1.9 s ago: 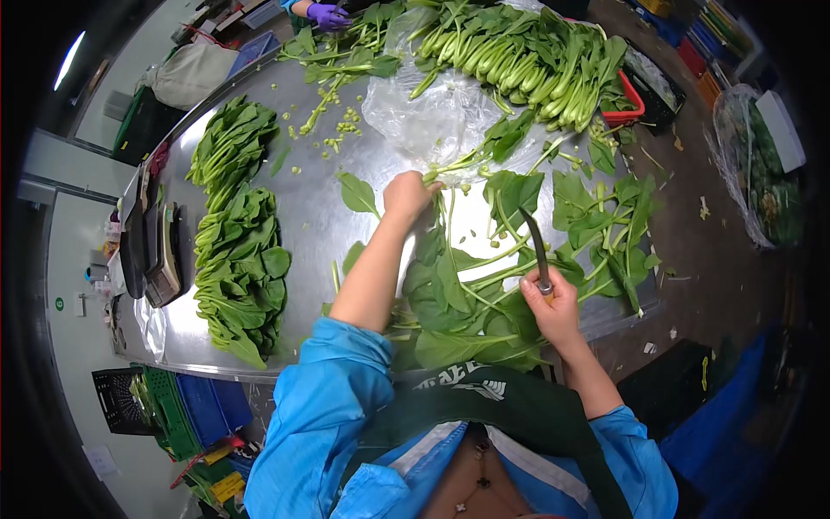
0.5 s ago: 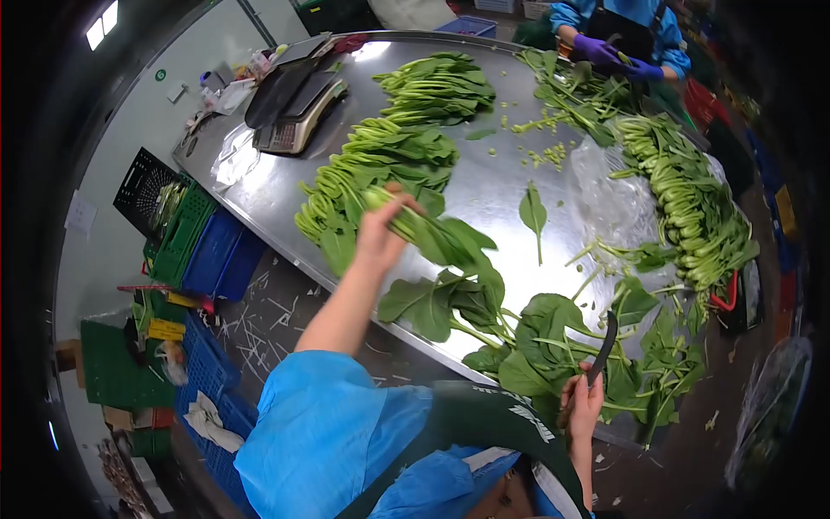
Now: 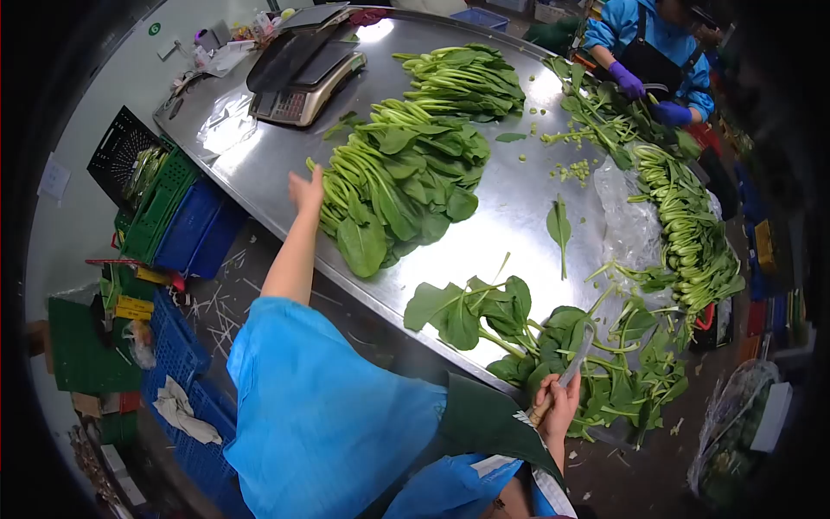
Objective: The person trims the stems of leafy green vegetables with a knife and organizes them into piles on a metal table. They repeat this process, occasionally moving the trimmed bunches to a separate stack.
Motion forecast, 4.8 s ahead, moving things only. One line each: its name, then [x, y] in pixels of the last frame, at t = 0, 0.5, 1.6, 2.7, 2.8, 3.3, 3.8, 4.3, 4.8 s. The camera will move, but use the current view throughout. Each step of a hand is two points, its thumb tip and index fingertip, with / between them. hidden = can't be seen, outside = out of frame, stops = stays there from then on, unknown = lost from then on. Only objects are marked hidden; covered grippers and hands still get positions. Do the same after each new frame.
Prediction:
curved knife with wooden handle: [571, 367] [529, 349] [517, 299] [525, 305] [517, 312] [547, 380] [642, 415] [716, 407] [712, 312]
bunch of trimmed leafy greens: [370, 208] [383, 180] [404, 171] stops
heap of loose cut leaves: [584, 361] [584, 361] [584, 361] [584, 361] [584, 361] [574, 374] [634, 379] [674, 381] [674, 381]
left hand: [321, 166]/[291, 173] [359, 168]/[335, 192] [324, 123]/[326, 120] [408, 132]/[419, 118] [429, 178]/[444, 151] [485, 304]/[512, 275] [635, 366]/[657, 340] [698, 303]/[702, 294] [695, 293]/[690, 273]
right hand: [554, 382]/[576, 357] [507, 368]/[511, 353] [493, 318]/[497, 312] [500, 323]/[506, 315] [498, 333]/[504, 324] [542, 400]/[552, 385] [637, 426]/[647, 416] [709, 411]/[716, 410] [699, 308]/[699, 310]

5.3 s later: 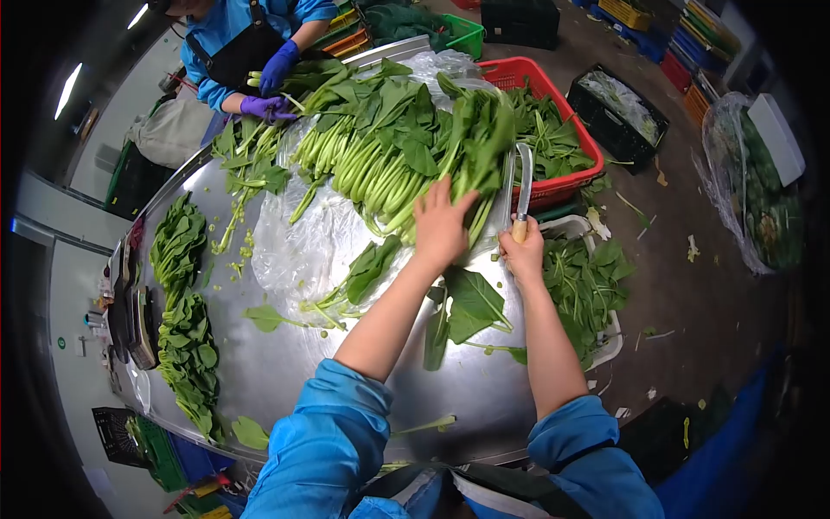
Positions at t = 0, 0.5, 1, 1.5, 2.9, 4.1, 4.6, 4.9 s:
curved knife with wooden handle: [524, 192] [543, 206] [552, 203] [475, 223] hidden [343, 482] [405, 447] [335, 460]
large batch of untrimmed greens: [469, 169] [468, 166] [463, 154] [452, 175] [307, 339] [316, 329] stops
left hand: [462, 228]/[472, 190] [480, 236]/[473, 190] [451, 227]/[457, 173] [415, 195]/[388, 189] [377, 475]/[384, 465] [346, 500]/[345, 480] [337, 500]/[314, 477] [334, 495]/[321, 466]
right hand: [501, 231]/[512, 217] [510, 236]/[525, 223] [493, 229]/[497, 218] [468, 204]/[462, 199] [352, 362]/[329, 349] [357, 505]/[373, 495] [380, 470]/[386, 460] [337, 489]/[335, 476]

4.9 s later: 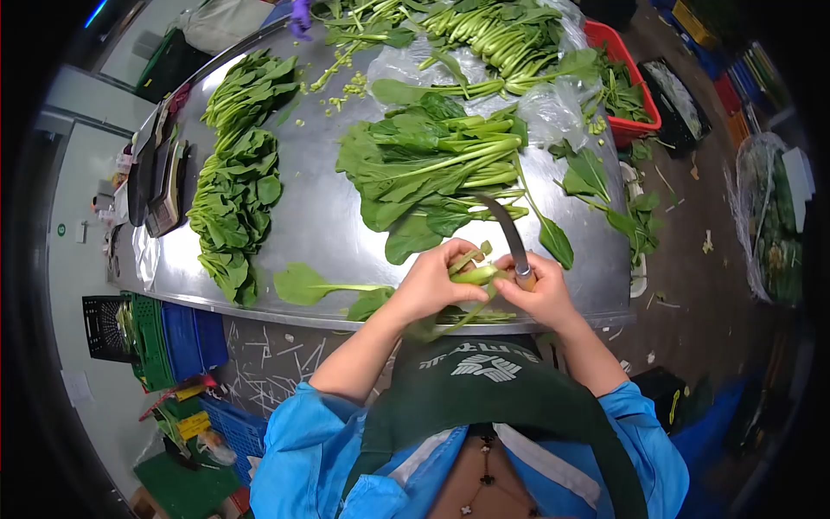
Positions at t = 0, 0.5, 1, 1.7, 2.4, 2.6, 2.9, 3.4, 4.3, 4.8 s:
curved knife with wooden handle: [511, 237] [521, 123] [527, 154] [583, 254] [645, 227] [609, 215] [635, 217] [505, 225] [544, 272] [561, 189]
bunch of thick-stemmed leafy greens: [447, 285] [423, 275] [383, 239] [503, 291] [480, 265] [502, 287] [416, 256] [372, 283] [516, 286] [462, 276]
left hand: [485, 298]/[473, 260] [462, 271]/[464, 246] [453, 227]/[441, 199] [539, 310]/[549, 275] [531, 260]/[526, 213] [541, 276]/[531, 249] [390, 229]/[377, 204] [374, 259]/[371, 250] [533, 294]/[536, 271] [440, 246]/[443, 208]
right hand: [497, 285]/[499, 265] [514, 156]/[527, 131] [509, 206]/[518, 181] [589, 271]/[593, 270] [611, 243]/[594, 240] [566, 249]/[568, 250] [629, 221]/[638, 216] [506, 244]/[515, 225] [564, 308]/[575, 295] [544, 209]/[551, 200]

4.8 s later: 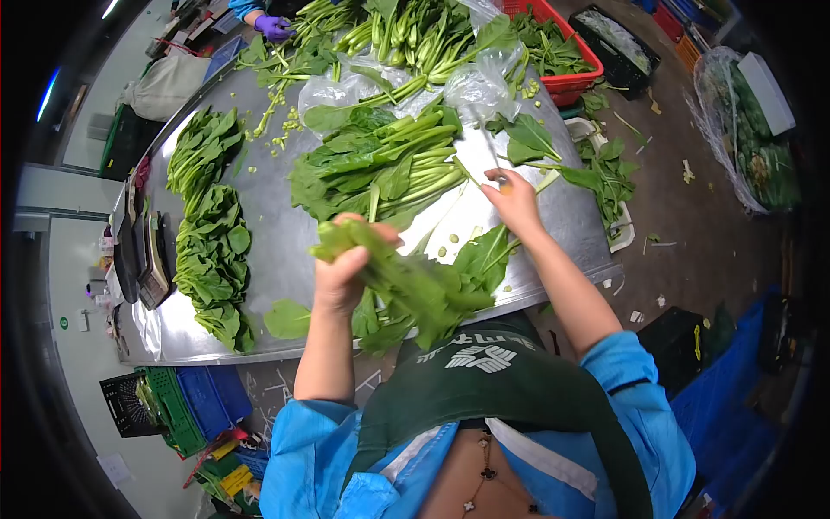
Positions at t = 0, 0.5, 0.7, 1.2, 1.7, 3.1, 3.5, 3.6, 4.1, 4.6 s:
curved knife with wooden handle: [497, 162] [466, 114] [463, 150] [499, 234] [547, 238] [518, 227] [515, 238] [579, 156] [541, 134] [371, 233]
bunch of thick-stemmed leafy greens: [396, 275] [312, 298] [347, 291] [440, 264] [444, 279] [448, 289] [414, 271] [392, 262] [347, 288] [260, 323]
left hand: [364, 254]/[364, 218] [268, 292]/[254, 262] [352, 277]/[341, 258] [448, 286]/[449, 257] [451, 297]/[458, 269] [449, 312]/[466, 278] [427, 283]/[431, 254] [388, 266]/[383, 240] [309, 311]/[299, 272] [176, 356]/[157, 324]
right hand: [485, 187]/[490, 176] [446, 134]/[461, 134] [439, 127]/[450, 136] [470, 245]/[486, 224] [538, 244]/[548, 231] [535, 263]/[547, 252] [493, 244]/[501, 221] [534, 214]/[547, 194] [514, 200]/[515, 179] [376, 247]/[368, 222]

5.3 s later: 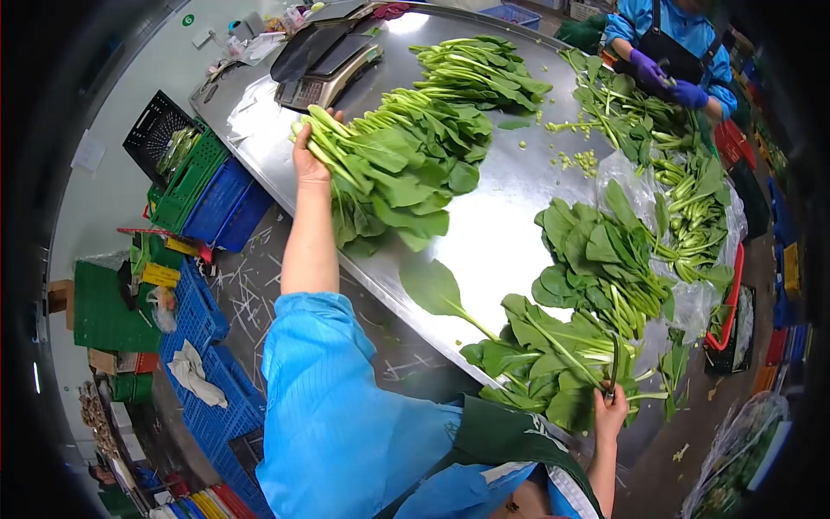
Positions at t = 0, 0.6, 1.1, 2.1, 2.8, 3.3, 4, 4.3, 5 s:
curved knife with wooden handle: [613, 370] [632, 405] [611, 402] [670, 405] [653, 416] [655, 434] [716, 401] [673, 397] [668, 431]
bunch of thick-stemmed leafy greens: [373, 169] [669, 331] stops
bunch of thick-stemmed leafy greens: hidden hidden [573, 344] [640, 370] [625, 411] [635, 413] [617, 344] [604, 358] [639, 412]
left hand: [307, 125]/[323, 111] [316, 179]/[308, 175] [598, 357]/[601, 351] [644, 380]/[649, 367] [641, 418]/[647, 400] [643, 431]/[647, 412] [624, 348]/[631, 334] [609, 367]/[618, 352] [642, 420]/[650, 405]
right hand: [598, 391]/[606, 384] [616, 425]/[622, 417] [600, 399]/[605, 399] [647, 422]/[656, 414] [646, 441]/[652, 437] [645, 438]/[650, 435] [689, 414]/[701, 411] [654, 417]/[662, 411] [662, 432]/[667, 423]

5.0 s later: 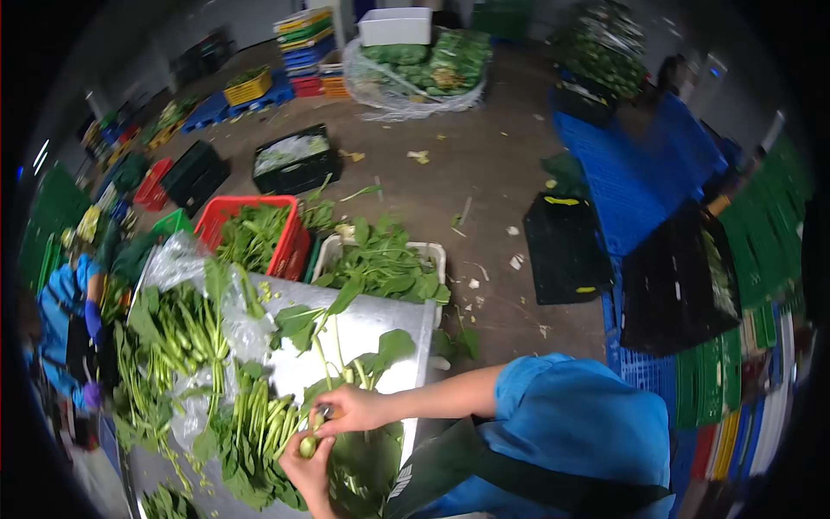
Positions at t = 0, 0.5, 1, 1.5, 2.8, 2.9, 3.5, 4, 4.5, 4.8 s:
curved knife with wooden handle: [322, 413] [317, 434] [341, 420] [275, 383] [300, 438] [319, 427] [270, 385] [308, 444] [309, 421] [270, 438]
bunch of thick-stemmed leafy greens: [324, 452] [330, 466] [319, 473] [315, 507] [325, 484] [306, 498] outside [324, 484] [326, 483] [311, 494]
left hand: [331, 439]/[314, 436] [332, 444]/[316, 437] [323, 459]/[311, 448] [314, 489]/[302, 492] [341, 471]/[323, 469] [307, 481]/[288, 480] [317, 513]/[305, 513] [344, 483]/[327, 477] [350, 486]/[339, 481] [322, 482]/[305, 484]
right hand: [322, 433]/[316, 417] [353, 436]/[349, 420] [342, 429]/[344, 418] [284, 402]/[284, 389] [327, 461]/[319, 449] [328, 451]/[324, 440] [273, 401]/[269, 385] [328, 455]/[318, 437] [339, 456]/[313, 438] [303, 481]/[292, 469]

